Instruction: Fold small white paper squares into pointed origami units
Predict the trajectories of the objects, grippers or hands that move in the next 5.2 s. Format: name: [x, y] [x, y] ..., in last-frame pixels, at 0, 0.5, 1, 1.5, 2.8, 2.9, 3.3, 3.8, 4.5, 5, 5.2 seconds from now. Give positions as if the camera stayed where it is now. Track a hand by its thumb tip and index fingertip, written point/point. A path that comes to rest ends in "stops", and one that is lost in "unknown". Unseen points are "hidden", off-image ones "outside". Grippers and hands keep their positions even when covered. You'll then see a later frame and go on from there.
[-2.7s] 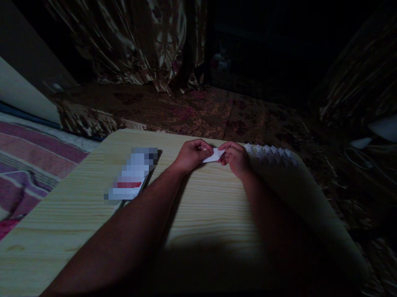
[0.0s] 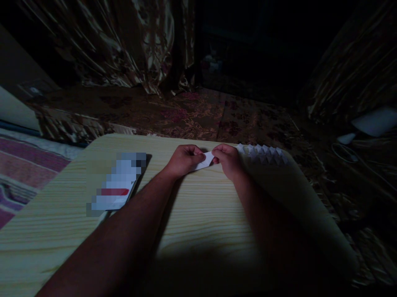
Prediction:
small white folded paper: [205, 160] [204, 153] [202, 153] [206, 158] [205, 158] [205, 158] [207, 154] [207, 150] stops
left hand: [207, 157]/[202, 159] [204, 151]/[200, 152] [203, 150]/[201, 150] [203, 151]/[202, 153] [203, 151]/[202, 152] [203, 151]/[202, 151] stops

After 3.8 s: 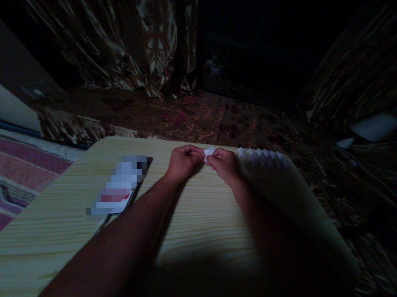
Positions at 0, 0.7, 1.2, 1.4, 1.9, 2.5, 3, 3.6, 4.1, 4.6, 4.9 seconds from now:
small white folded paper: [208, 153] [208, 153] [208, 153] [208, 153] [208, 153] [208, 153] [208, 153] [209, 155] [206, 163] [205, 159] [204, 160]

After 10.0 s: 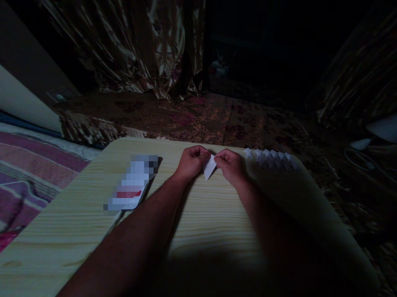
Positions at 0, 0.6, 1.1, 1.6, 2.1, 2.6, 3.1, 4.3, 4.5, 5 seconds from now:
small white folded paper: [210, 166] [210, 162] [210, 162] [213, 167] [213, 169] [212, 167] [212, 167] [210, 169] [210, 167] [211, 153]
left hand: [210, 155]/[209, 157] [207, 152]/[207, 153] [211, 152]/[209, 149] [216, 156]/[215, 155] [213, 158]/[211, 161] [214, 159]/[212, 162] [213, 159]/[211, 163] [212, 158]/[212, 160] [212, 156]/[211, 157] [207, 155]/[206, 144]
right hand: [215, 158]/[216, 159] [223, 153]/[220, 150] [225, 148]/[220, 149] [216, 155]/[216, 158] [216, 156]/[216, 159] [216, 155]/[217, 159] [216, 156]/[217, 160] [215, 158]/[217, 162] [216, 156]/[217, 159] [212, 159]/[217, 148]

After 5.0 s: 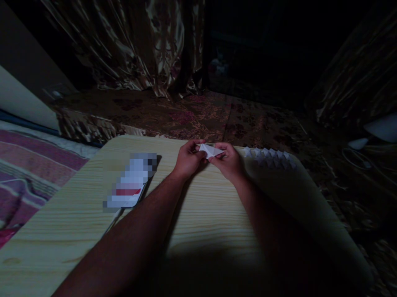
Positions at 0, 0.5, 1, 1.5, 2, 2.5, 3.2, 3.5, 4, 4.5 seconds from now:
left hand: [207, 154]/[206, 142] [210, 155]/[211, 148] [209, 149]/[207, 152] stops
right hand: [211, 158]/[216, 146] [223, 153]/[222, 151] [222, 150]/[224, 148] [219, 150]/[220, 153] [218, 151]/[219, 154] [217, 152]/[219, 155] [216, 154]/[218, 158] [216, 155]/[218, 158] [215, 154]/[217, 159] [216, 154]/[219, 145]

